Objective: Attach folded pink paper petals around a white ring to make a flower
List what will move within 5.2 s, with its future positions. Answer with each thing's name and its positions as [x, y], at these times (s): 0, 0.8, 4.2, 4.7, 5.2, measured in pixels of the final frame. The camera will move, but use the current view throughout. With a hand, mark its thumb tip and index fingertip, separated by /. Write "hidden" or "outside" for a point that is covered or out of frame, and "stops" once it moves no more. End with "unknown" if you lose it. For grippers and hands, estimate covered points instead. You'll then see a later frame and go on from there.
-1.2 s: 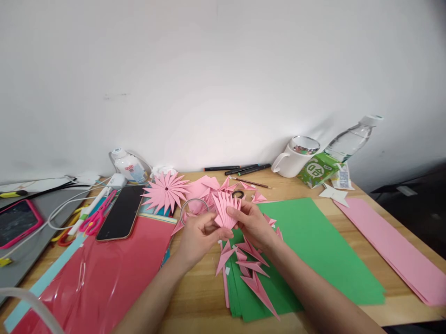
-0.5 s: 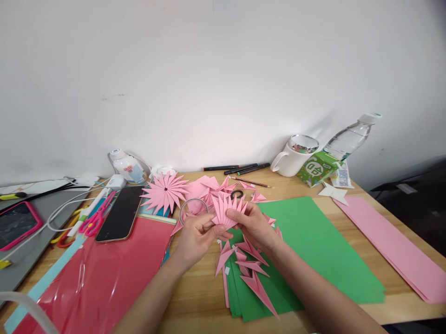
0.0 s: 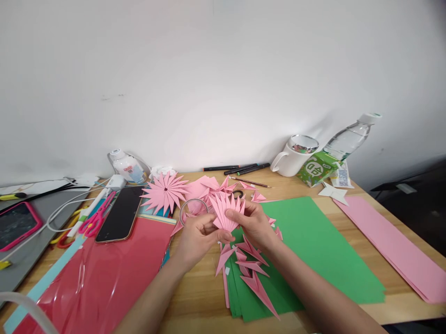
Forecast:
fan-shaped partial pink paper flower: [227, 211] [219, 204] [229, 200] [227, 199] [235, 191]
left hand: [235, 233]/[207, 234] [204, 216]/[212, 205] unknown
right hand: [225, 212]/[228, 216] [220, 215]/[218, 206] [224, 219]/[224, 203] [224, 217]/[227, 207] [232, 207]/[234, 200]

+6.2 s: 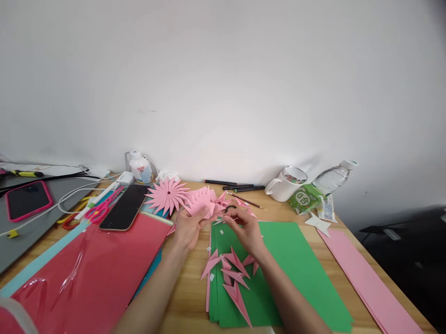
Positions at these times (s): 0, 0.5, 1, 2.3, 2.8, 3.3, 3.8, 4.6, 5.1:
fan-shaped partial pink paper flower: [199, 205] [201, 208] [199, 207] [203, 210] [209, 214] [213, 214] stops
folded pink paper petal: [210, 264] [212, 263] [228, 209] [222, 220] [231, 212] [226, 212] [225, 214] hidden hidden
left hand: [212, 208]/[208, 204] [213, 213]/[210, 209] [213, 215]/[209, 209] [220, 218]/[211, 207] [224, 224]/[218, 216] [226, 225]/[221, 216] [225, 226]/[221, 219] [226, 225]/[222, 219] [227, 227]/[222, 223]
right hand: [225, 217]/[224, 221] [225, 260]/[214, 258] [234, 212]/[230, 210] [222, 226]/[222, 220] [230, 219]/[229, 216] [227, 224]/[228, 216] [224, 226]/[225, 220] [223, 228]/[225, 223] [223, 229]/[225, 224]

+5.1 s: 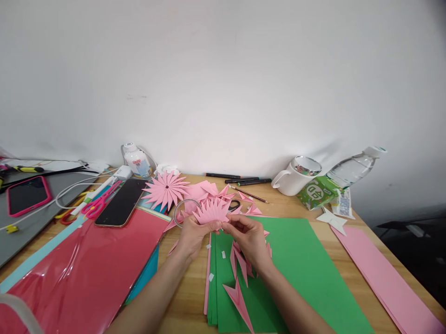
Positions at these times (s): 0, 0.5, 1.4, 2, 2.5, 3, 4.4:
fan-shaped partial pink paper flower: [212, 212] [213, 210] [215, 212] [214, 232] [218, 211] [217, 210] [210, 231]
left hand: [226, 224]/[221, 220] [227, 222]/[223, 217] [229, 227]/[224, 221] [224, 232]/[222, 229] [227, 228]/[222, 217] [223, 220]/[223, 223] [220, 228]/[219, 229]
right hand: [222, 227]/[224, 221] [223, 225]/[225, 219] [225, 221]/[226, 220] [233, 234]/[226, 233] [227, 224]/[230, 219] [226, 223]/[230, 220] [231, 232]/[226, 233]

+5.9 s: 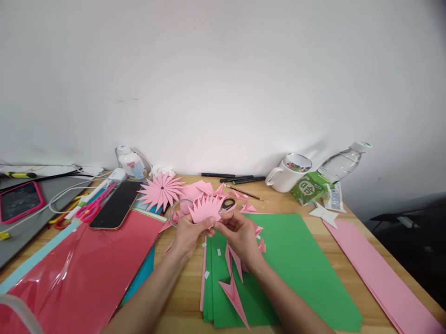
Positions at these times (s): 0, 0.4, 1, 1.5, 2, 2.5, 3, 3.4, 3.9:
left hand: [218, 219]/[214, 219] [219, 219]/[214, 222] [220, 223]/[214, 230] [220, 223]/[217, 227] [223, 223]/[219, 224] [221, 219]/[218, 223] [222, 221]/[219, 224] [222, 221]/[218, 233] [222, 223]/[217, 235]
right hand: [214, 224]/[221, 223] [217, 220]/[219, 223] [217, 221]/[220, 227] [217, 222]/[221, 229] [217, 221]/[220, 226] [217, 224]/[218, 222] [216, 224]/[217, 224] [221, 217]/[222, 215] [218, 222]/[225, 222]

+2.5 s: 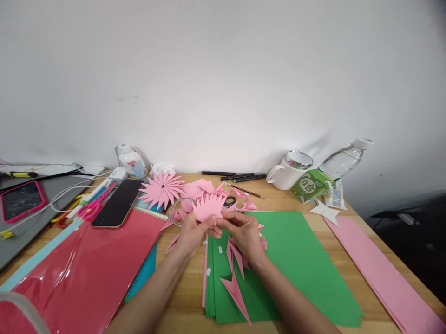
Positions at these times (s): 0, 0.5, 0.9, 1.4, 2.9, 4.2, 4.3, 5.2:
fan-shaped partial pink paper flower: [208, 207] [208, 207] [212, 209] [213, 209] [160, 194] [157, 193] stops
black-handled scissors: [229, 204] [229, 204] [229, 204] [229, 204] hidden [225, 215] [224, 214] [217, 233]
left hand: [222, 217]/[219, 221] [223, 218]/[220, 222] [222, 219]/[219, 231] [223, 221]/[217, 233] [177, 199]/[181, 210] [175, 196]/[181, 204] [175, 197]/[181, 206] [172, 198]/[180, 212]
right hand: [217, 222]/[218, 220] [217, 222]/[218, 222] [222, 215]/[223, 212] [219, 219]/[225, 219] [199, 214]/[196, 188] [234, 218]/[220, 207] [234, 214]/[220, 206] [209, 246]/[210, 225]

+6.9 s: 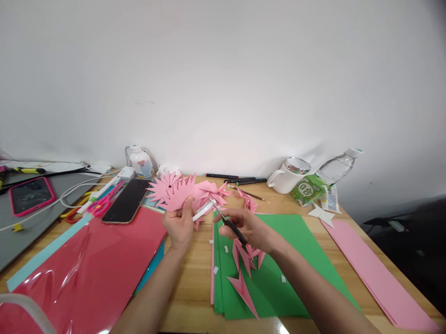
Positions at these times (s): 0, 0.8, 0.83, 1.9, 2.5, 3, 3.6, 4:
black-handled scissors: [227, 223] [227, 225] [228, 227] [239, 218] [222, 228] [222, 226] [223, 227] [229, 228]
right hand: [218, 237]/[215, 227] [213, 241]/[224, 232] [213, 241]/[224, 232] [232, 212]/[229, 201] [211, 237]/[215, 228] [211, 236]/[216, 230] [211, 236]/[220, 234] [222, 234]/[227, 231]

